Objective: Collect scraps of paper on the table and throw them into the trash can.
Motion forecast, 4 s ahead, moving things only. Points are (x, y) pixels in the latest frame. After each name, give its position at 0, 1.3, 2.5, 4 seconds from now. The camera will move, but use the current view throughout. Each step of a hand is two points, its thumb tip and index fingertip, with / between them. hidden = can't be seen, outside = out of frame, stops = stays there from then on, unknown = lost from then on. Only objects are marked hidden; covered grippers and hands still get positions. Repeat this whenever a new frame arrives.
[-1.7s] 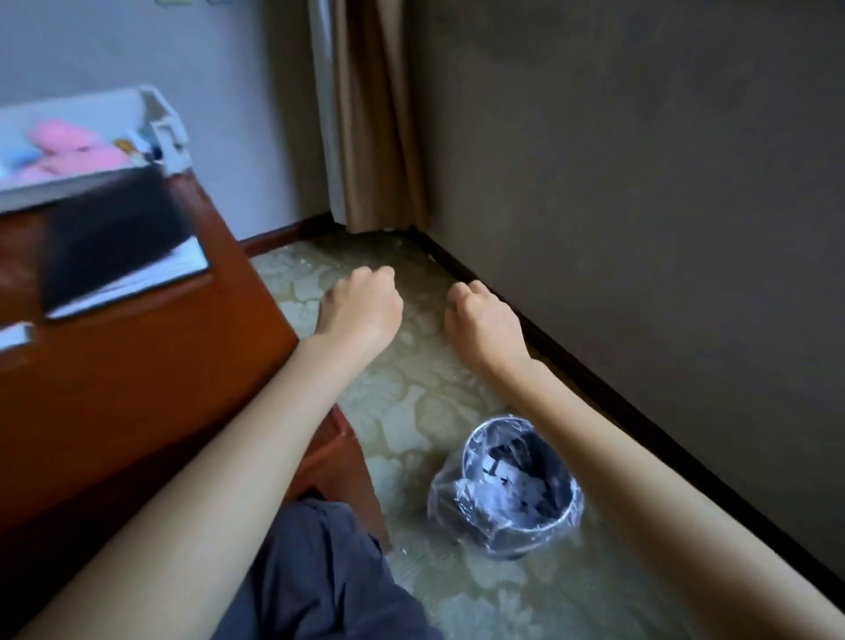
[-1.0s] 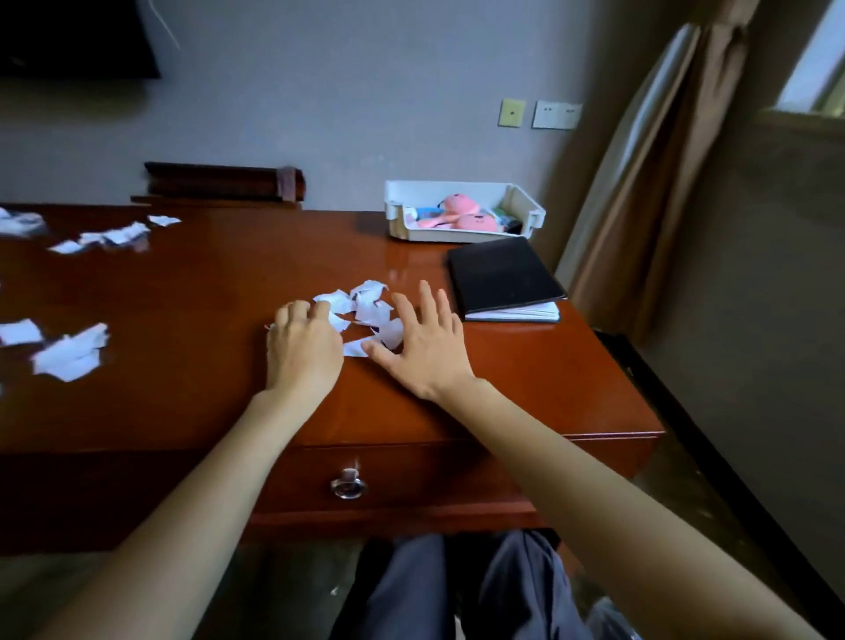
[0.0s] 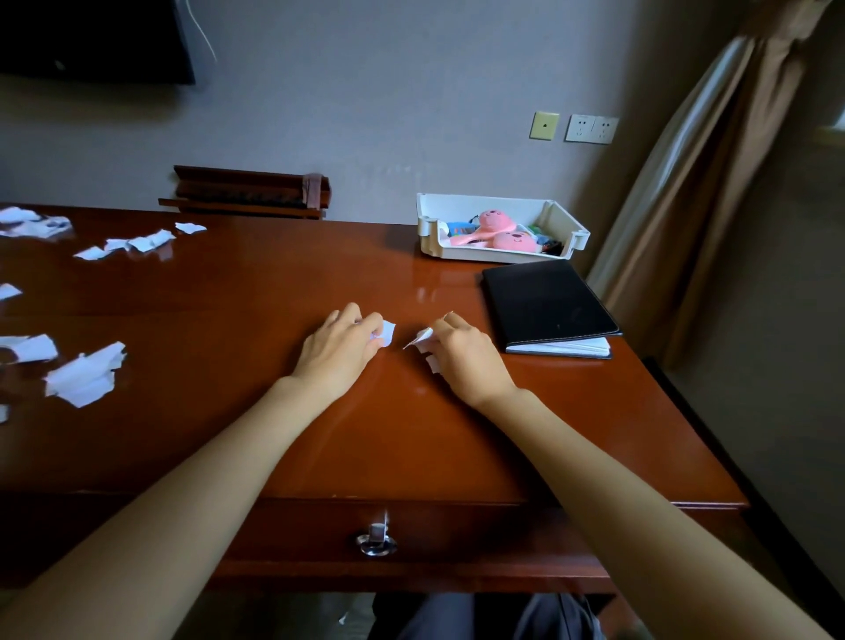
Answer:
bunch of white paper scraps: (383, 334) (731, 412) outside hidden
bunch of white paper scraps: (426, 346) (813, 425) outside hidden
left hand: (379, 331)/(374, 323) (766, 368)/(749, 381) outside (771, 399)/(763, 394)
right hand: (432, 347)/(424, 333) (825, 412)/(800, 406) outside (799, 452)/(787, 433)

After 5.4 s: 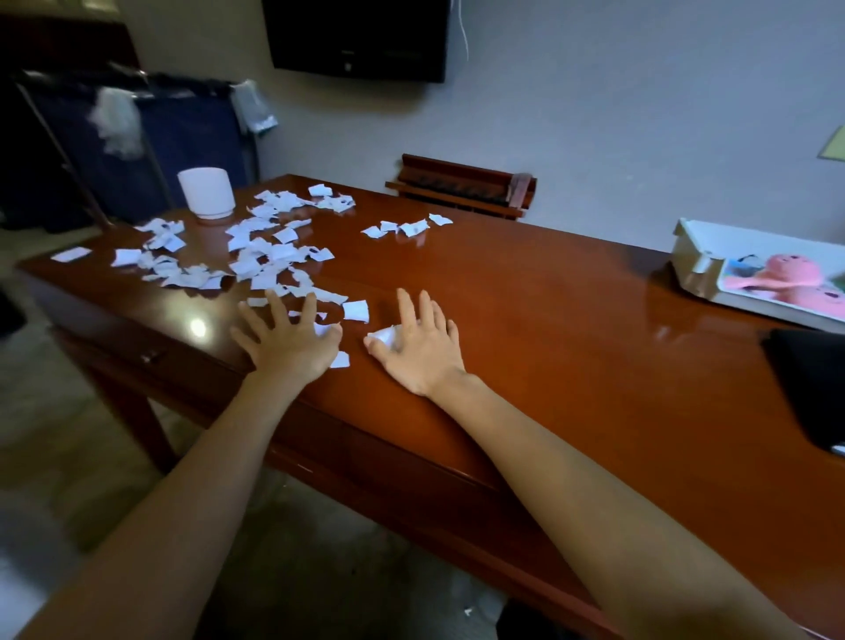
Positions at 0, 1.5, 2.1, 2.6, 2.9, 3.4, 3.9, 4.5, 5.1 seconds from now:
bunch of white paper scraps: (327, 338) (592, 359) (598, 355) (808, 342) outside outside outside outside hidden
bunch of white paper scraps: (385, 339) (669, 373) (670, 369) outside outside outside outside outside hidden
left hand: (337, 321)/(306, 289) (616, 364)/(592, 316) (595, 331)/(575, 326) (812, 312)/(772, 326) outside outside outside outside outside
right hand: (368, 335)/(399, 287) (658, 378)/(674, 334) (667, 357)/(672, 360) outside outside outside outside outside outside

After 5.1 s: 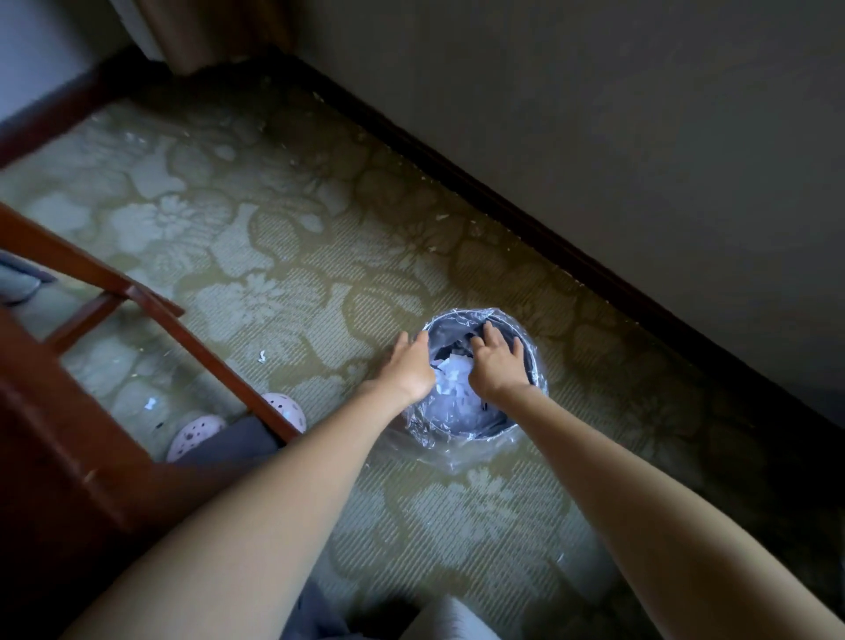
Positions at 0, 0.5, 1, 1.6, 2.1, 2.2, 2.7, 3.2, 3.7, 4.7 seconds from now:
left hand: (412, 367)/(421, 324) outside/(18, 135) unknown
right hand: (478, 365)/(474, 337) (310, 226)/(300, 183) unknown

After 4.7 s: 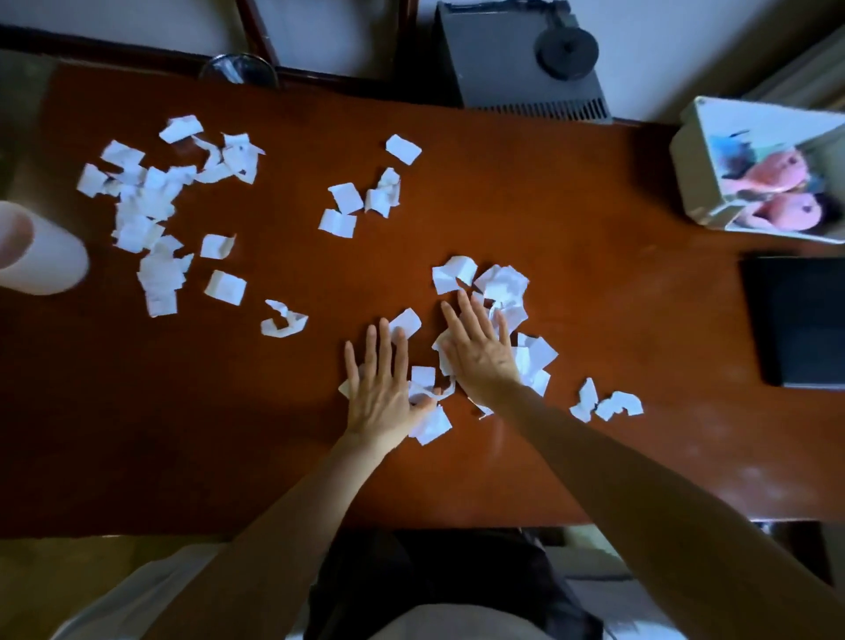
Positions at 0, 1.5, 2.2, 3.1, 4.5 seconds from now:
pile of white paper scraps: (475, 343) (171, 220) (264, 288) (519, 341) (560, 323)
left hand: (435, 398)/(391, 342) (145, 160)/(104, 136) (245, 276)/(231, 254) (479, 306)/(453, 268) (414, 220)/(406, 193)
right hand: (444, 338)/(446, 304) (192, 145)/(170, 104) (287, 246)/(281, 222) (514, 291)/(510, 287) (473, 224)/(461, 209)

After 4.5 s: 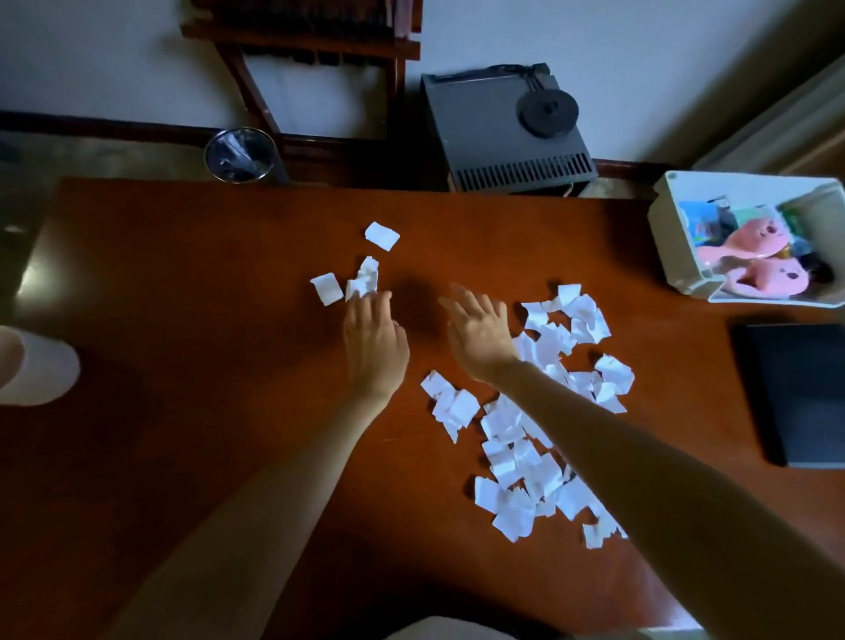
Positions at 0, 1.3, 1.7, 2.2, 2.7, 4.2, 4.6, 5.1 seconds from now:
pile of white paper scraps: (541, 416) (588, 432) (623, 452) (632, 416) (652, 400) stops
bunch of white paper scraps: hidden hidden hidden hidden hidden (711, 495) outside outside
bunch of white paper scraps: hidden hidden hidden hidden (722, 508) (774, 470) outside outside
left hand: (392, 316)/(384, 288) (550, 436)/(518, 402) (595, 456)/(568, 404) (627, 502)/(589, 462) (667, 496)/(663, 454) (725, 495)/(705, 471) outside outside
right hand: (449, 317)/(440, 299) (550, 385)/(547, 345) (634, 430)/(623, 388) (654, 503)/(627, 453) (745, 507)/(715, 450) (789, 479)/(772, 461) outside outside

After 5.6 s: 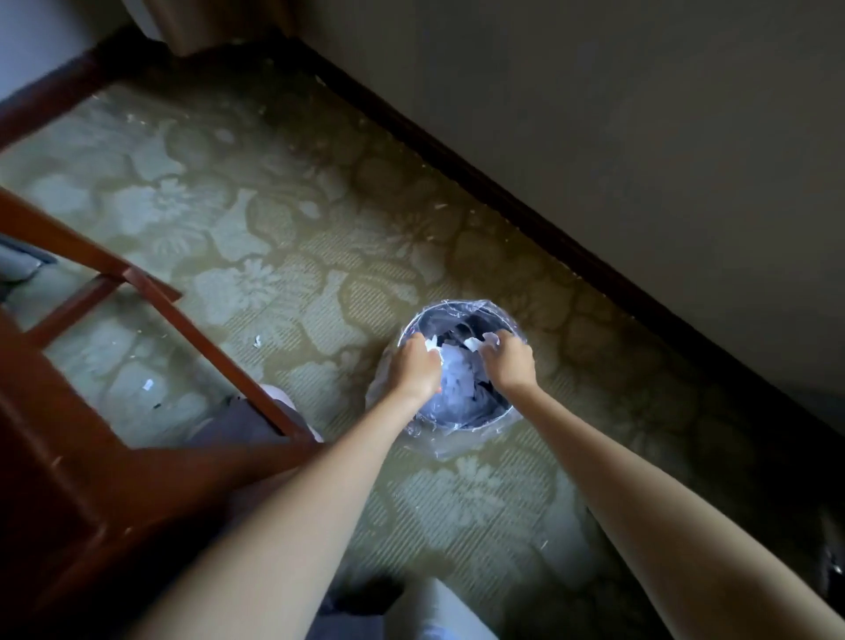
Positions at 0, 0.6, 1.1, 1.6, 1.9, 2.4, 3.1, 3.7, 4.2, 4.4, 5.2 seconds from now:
bunch of white paper scraps: (483, 343) (464, 359) hidden hidden hidden hidden hidden hidden hidden hidden hidden
left hand: (429, 350)/(430, 352) (430, 363)/(433, 331) (380, 315)/(389, 293) unknown
right hand: (494, 344)/(492, 351) (481, 359)/(475, 341) (463, 314)/(461, 301) outside unknown

